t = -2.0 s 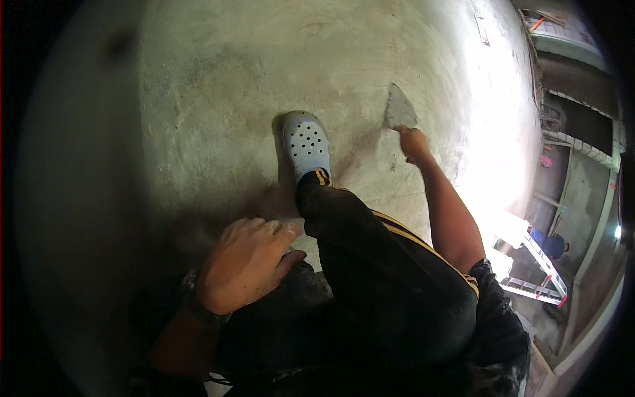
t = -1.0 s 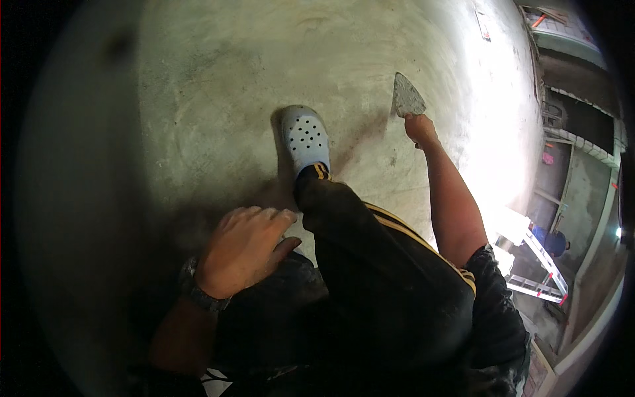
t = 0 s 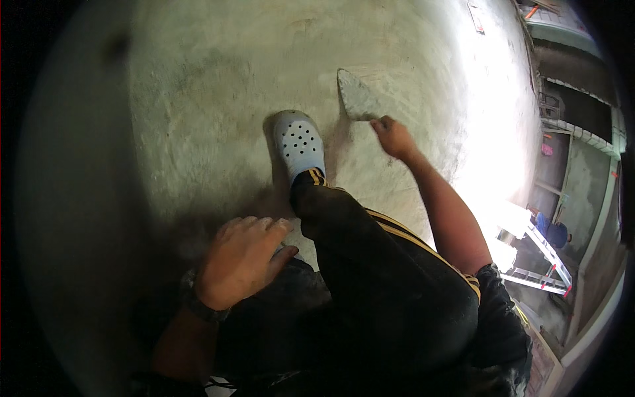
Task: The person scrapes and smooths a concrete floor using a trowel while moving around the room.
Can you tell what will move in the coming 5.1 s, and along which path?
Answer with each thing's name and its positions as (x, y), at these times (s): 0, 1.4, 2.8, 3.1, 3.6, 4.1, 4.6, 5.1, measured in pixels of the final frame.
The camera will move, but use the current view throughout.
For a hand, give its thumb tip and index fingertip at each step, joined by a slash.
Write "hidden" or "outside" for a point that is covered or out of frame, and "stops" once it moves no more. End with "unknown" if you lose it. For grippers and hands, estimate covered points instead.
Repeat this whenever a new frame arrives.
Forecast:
pointed metal trowel: (357, 99) (418, 94) (410, 82) (357, 87) (385, 70) (369, 70) (351, 72) (399, 75)
right hand: (380, 119)/(389, 122) (418, 107)/(418, 116) (413, 100)/(411, 111) (366, 110)/(376, 119) (384, 89)/(389, 97) (374, 94)/(379, 97) (357, 97)/(363, 108) (394, 90)/(396, 100)

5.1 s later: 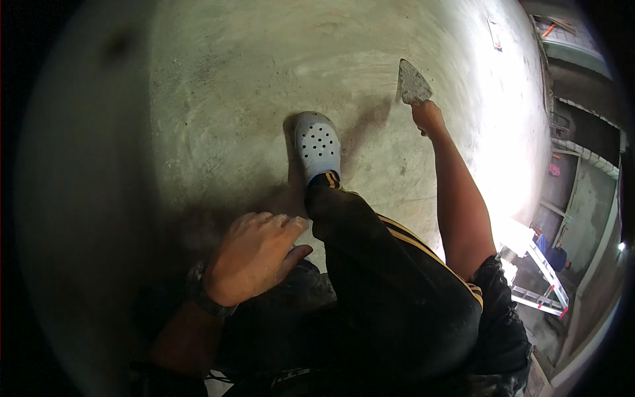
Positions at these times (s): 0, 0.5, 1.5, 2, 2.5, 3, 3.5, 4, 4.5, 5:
pointed metal trowel: (413, 84) (325, 96) (397, 74) (407, 72) (354, 83) (337, 94) (409, 71) (401, 74) (350, 88) (372, 82)
left hand: (305, 249)/(301, 225) (305, 252)/(301, 229) (306, 255)/(303, 231) (306, 255)/(301, 230) (307, 260)/(303, 236) (311, 255)/(305, 232) (306, 257)/(302, 232) (324, 236)/(319, 218) (327, 236)/(326, 214) (330, 234)/(333, 215)
right hand: (407, 99)/(408, 109) (353, 119)/(364, 122) (404, 98)/(401, 103) (409, 92)/(410, 98) (374, 107)/(384, 110) (355, 123)/(365, 121) (415, 84)/(417, 100) (404, 93)/(405, 103) (366, 105)/(372, 110) (385, 101)/(389, 110)

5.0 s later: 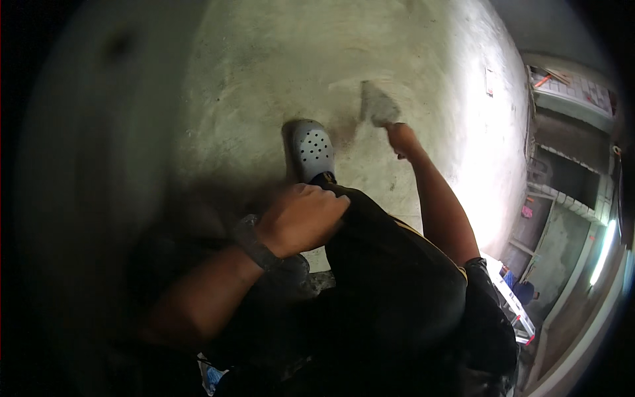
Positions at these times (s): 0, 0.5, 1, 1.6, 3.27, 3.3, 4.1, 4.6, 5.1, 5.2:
pointed metal trowel: (379, 105) (394, 100) (389, 99) (373, 107) (371, 96) (384, 95) (407, 91) (326, 106) (413, 92) (396, 80)
right hand: (387, 123)/(388, 132) (389, 118)/(387, 128) (389, 119)/(388, 129) (385, 122)/(393, 134) (369, 121)/(364, 118) (384, 118)/(377, 114) (407, 105)/(403, 113) (355, 118)/(363, 128) (414, 97)/(416, 112) (394, 92)/(395, 105)

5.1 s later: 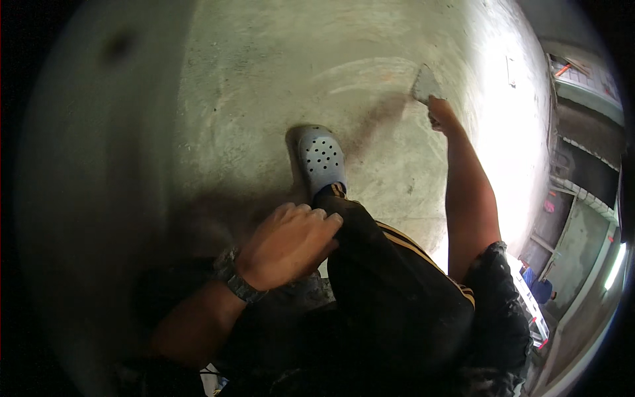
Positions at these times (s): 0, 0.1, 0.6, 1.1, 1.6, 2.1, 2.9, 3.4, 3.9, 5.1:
pointed metal trowel: (426, 86) (407, 75) (392, 78) (423, 84) (402, 88) (378, 93) (382, 77) (425, 76) (366, 70) hidden
left hand: (332, 244)/(332, 224) (333, 241)/(333, 223) (328, 239)/(330, 221) (331, 243)/(332, 224) (332, 243)/(331, 226) (331, 241)/(332, 224) (333, 244)/(333, 225) (332, 242)/(332, 224) (326, 240)/(327, 223) (386, 279)/(384, 238)
right hand: (428, 92)/(430, 108) (406, 88)/(408, 102) (393, 98)/(397, 106) (421, 100)/(422, 108) (408, 107)/(416, 118) (392, 111)/(399, 124) (399, 98)/(405, 102) (419, 82)/(423, 98) (369, 94)/(375, 99) (422, 260)/(424, 258)

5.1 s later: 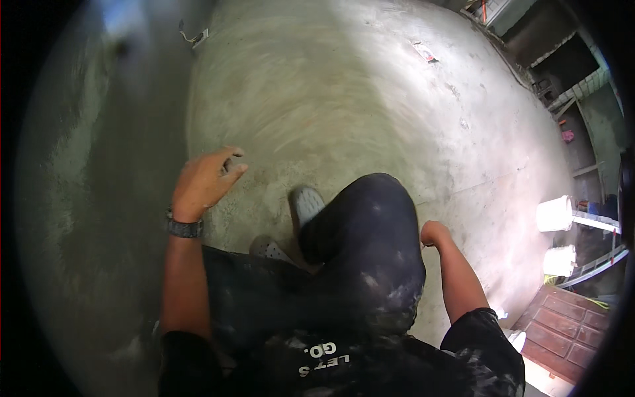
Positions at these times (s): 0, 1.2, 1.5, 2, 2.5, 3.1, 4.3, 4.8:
pointed metal trowel: hidden hidden hidden (418, 241) (423, 203) (424, 200) (416, 176) (394, 181)
left hand: (244, 170)/(238, 156) (298, 205)/(290, 196) (289, 195)/(283, 177) (185, 166)/(181, 155) (191, 184)/(187, 178) (185, 187)/(182, 182) (198, 182)/(192, 178) (196, 184)/(190, 180)
right hand: (422, 237)/(426, 237) (429, 232)/(434, 233) (431, 230)/(434, 230) (429, 246)/(435, 249) (419, 212)/(417, 221) (410, 210)/(407, 216) (399, 189)/(405, 198) (400, 192)/(406, 201)

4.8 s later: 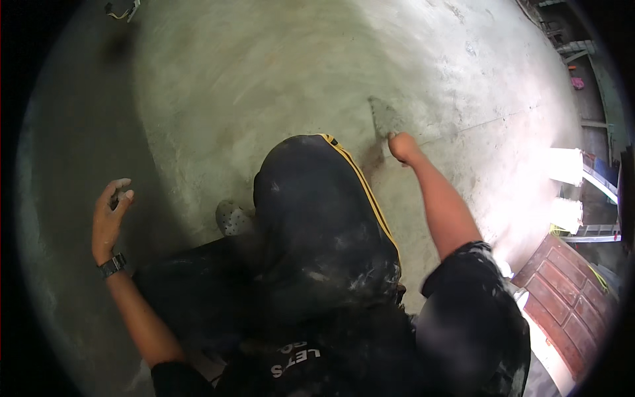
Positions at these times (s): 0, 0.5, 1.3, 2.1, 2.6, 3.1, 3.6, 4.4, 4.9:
pointed metal trowel: (384, 119) (411, 116) hidden (397, 132) (416, 114) (415, 108) (398, 115) (357, 128) (365, 104)
left hand: (130, 191)/(128, 184) (129, 189)/(127, 180) (128, 189)/(126, 181) (334, 316)/(342, 286) (264, 291)/(250, 167) (239, 282)/(240, 177) unknown
right hand: (393, 133)/(401, 143) (400, 130)/(405, 143) (348, 150)/(352, 155) (408, 141)/(412, 154) (414, 124)/(413, 136) (414, 123)/(418, 134) (414, 134)/(416, 131) (382, 133)/(384, 137) (369, 121)/(380, 130)

